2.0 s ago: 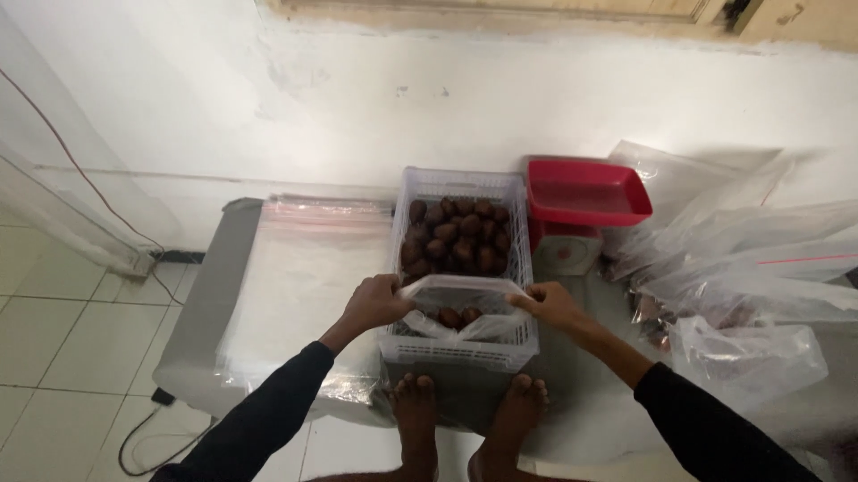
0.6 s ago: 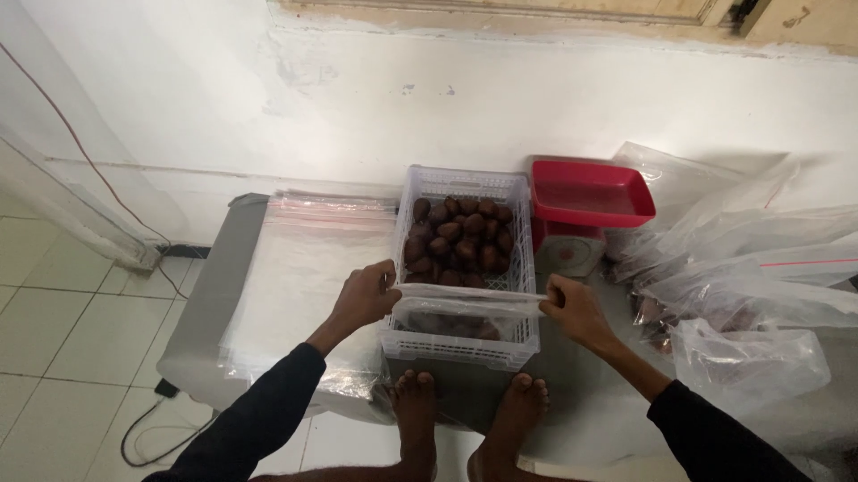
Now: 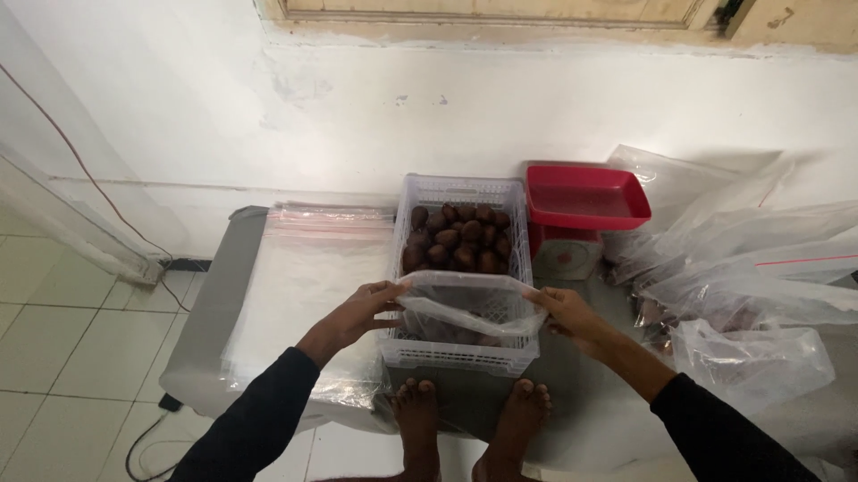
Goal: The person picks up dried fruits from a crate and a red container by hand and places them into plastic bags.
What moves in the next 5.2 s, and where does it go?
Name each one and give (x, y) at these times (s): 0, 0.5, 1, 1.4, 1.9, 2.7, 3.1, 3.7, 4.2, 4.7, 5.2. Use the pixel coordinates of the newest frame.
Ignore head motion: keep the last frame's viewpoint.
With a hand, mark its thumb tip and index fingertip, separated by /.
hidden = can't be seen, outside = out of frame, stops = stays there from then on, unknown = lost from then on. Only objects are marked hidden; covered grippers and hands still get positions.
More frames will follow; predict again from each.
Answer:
left hand: (412, 283)/(406, 301) (404, 274)/(408, 284) (406, 294)/(397, 293) (390, 297)/(384, 292) (397, 285)/(390, 291) (405, 293)/(397, 286) (391, 290)/(386, 287) (379, 287)/(379, 284) (395, 285)/(392, 283) (384, 288)/(387, 281) (393, 279)/(385, 284)
right hand: (525, 291)/(536, 311) (521, 294)/(524, 302) (530, 305)/(542, 307) (546, 303)/(556, 302) (534, 284)/(543, 296) (530, 293)/(538, 295) (535, 298)/(548, 299) (550, 295)/(561, 291) (539, 282)/(539, 283) (532, 281)/(528, 281) (537, 275)/(544, 285)

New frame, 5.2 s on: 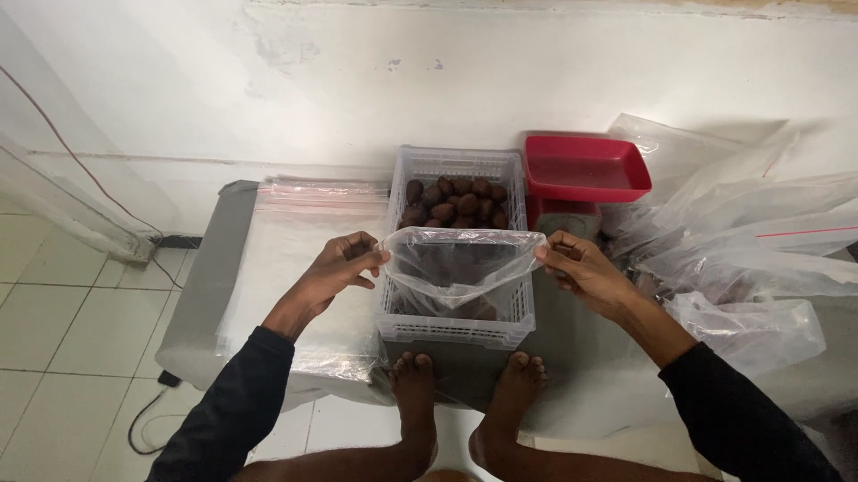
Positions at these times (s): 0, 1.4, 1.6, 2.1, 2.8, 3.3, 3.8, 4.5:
left hand: (389, 252)/(382, 258) (380, 243)/(373, 248) (386, 241)/(382, 253) (373, 235)/(374, 241) (386, 254)/(376, 250) (369, 246)/(368, 237) (370, 238)/(367, 237) (392, 223)/(397, 213)
right hand: (537, 248)/(544, 258) (556, 243)/(555, 239) (547, 249)/(545, 239) (549, 245)/(542, 242) (539, 258)/(553, 265) (556, 264)/(567, 258) (567, 243)/(571, 249) (539, 193)/(541, 165)

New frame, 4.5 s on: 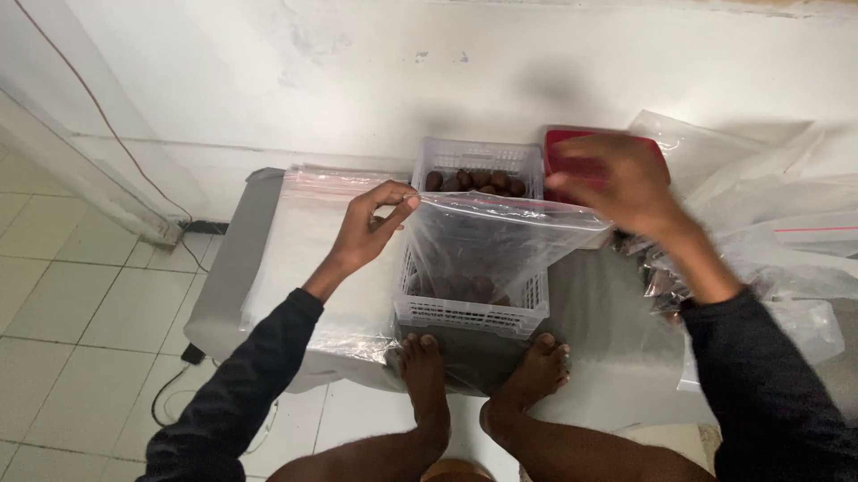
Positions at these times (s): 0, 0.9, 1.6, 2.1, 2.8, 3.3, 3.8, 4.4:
clear zip bag with brown fruits: (485, 246) (478, 253) (476, 257) (484, 253) (493, 250) (492, 265) stops
left hand: (415, 203)/(421, 194) (464, 221)/(473, 211) (417, 231)/(437, 231) (399, 229)/(410, 213) (457, 211)/(465, 207) (435, 242)/(437, 233) stops
right hand: (559, 177)/(561, 151) (485, 220)/(477, 221) (500, 243)/(507, 245) (601, 242)/(593, 234) (466, 233)/(459, 193) (454, 244)/(446, 238) stops

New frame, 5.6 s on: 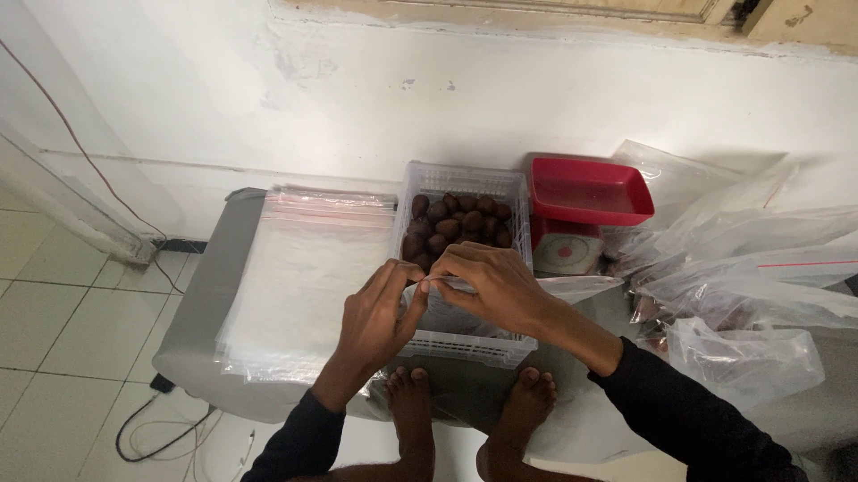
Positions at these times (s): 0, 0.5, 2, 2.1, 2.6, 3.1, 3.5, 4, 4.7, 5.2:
left hand: (425, 281)/(423, 281) (426, 292)/(424, 296) (426, 310)/(421, 314) (427, 311)/(422, 314) (432, 313)/(424, 313) (410, 297)/(428, 297) (411, 300)/(433, 295) (409, 301)/(426, 294) (408, 289)/(422, 291) (403, 298)/(421, 298)
right hand: (436, 279)/(438, 281) (439, 287)/(444, 290) (445, 300)/(435, 295) (448, 302)/(439, 297) (454, 303)/(448, 305) (460, 287)/(455, 293) (465, 290)/(461, 299) (468, 290)/(470, 301) (465, 312)/(475, 288) (450, 294)/(452, 291)

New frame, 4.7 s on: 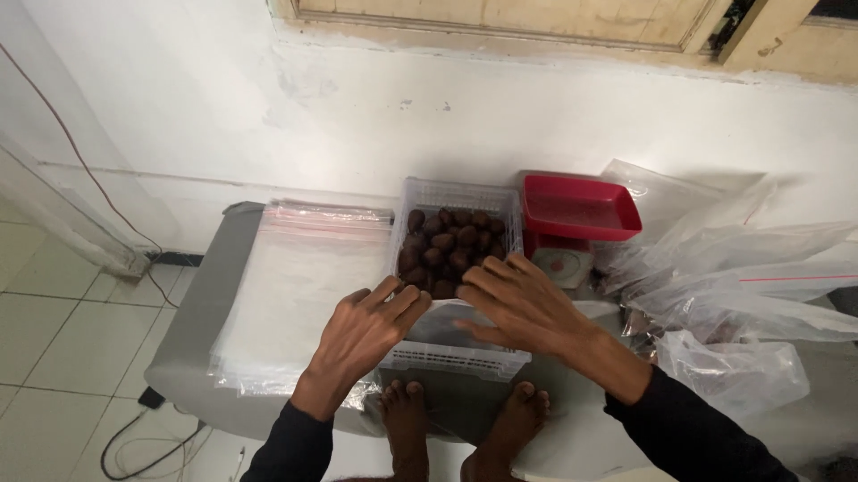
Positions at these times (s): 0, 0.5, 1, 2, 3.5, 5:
left hand: (403, 301)/(417, 303) (398, 311)/(415, 310) (393, 310)/(413, 310) (385, 307)/(407, 305) (363, 303)/(398, 308) (370, 308)/(396, 310)
right hand: (458, 324)/(468, 301) (443, 306)/(446, 303) (463, 310)/(474, 310) (488, 326)/(491, 297) (517, 307)/(518, 306) (486, 300)/(492, 308)

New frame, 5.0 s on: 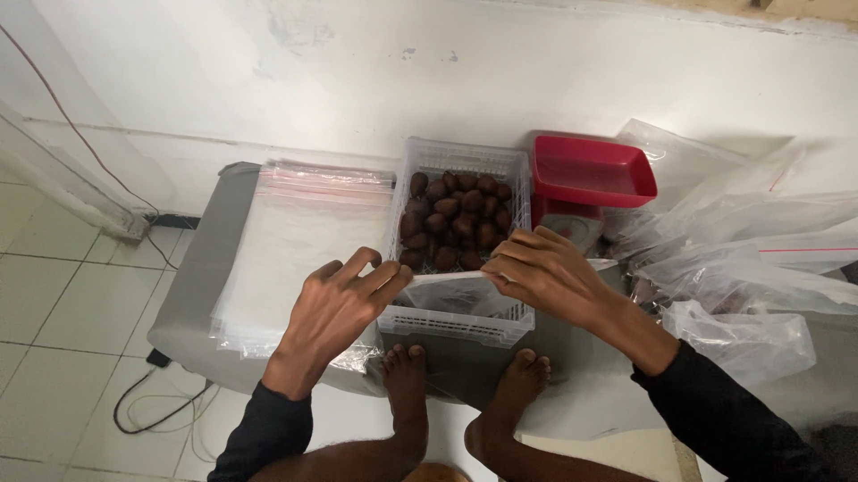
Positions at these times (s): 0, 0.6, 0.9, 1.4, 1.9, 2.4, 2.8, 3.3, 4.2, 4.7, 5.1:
clear zip bag with brown fruits: (461, 295) (463, 292) (464, 292) (466, 287) (471, 293) (469, 300) (469, 301) (474, 297) (481, 292) stops
left hand: (371, 277)/(398, 279) (351, 266)/(381, 272) (349, 265)/(378, 271) (352, 260)/(378, 264) (480, 294)/(478, 258) (465, 268)/(475, 276) (466, 282)/(474, 285) (452, 285)/(460, 287) (443, 274)/(454, 283) (439, 273)/(452, 278) (437, 271)/(449, 276)
right hand: (493, 271)/(498, 278) (526, 266)/(525, 267) (540, 265)/(541, 268) (565, 260)/(564, 260) (547, 269)/(552, 268) (512, 274)/(514, 272) (515, 278)/(521, 281) (533, 280)/(532, 278) (579, 265)/(570, 263) stops

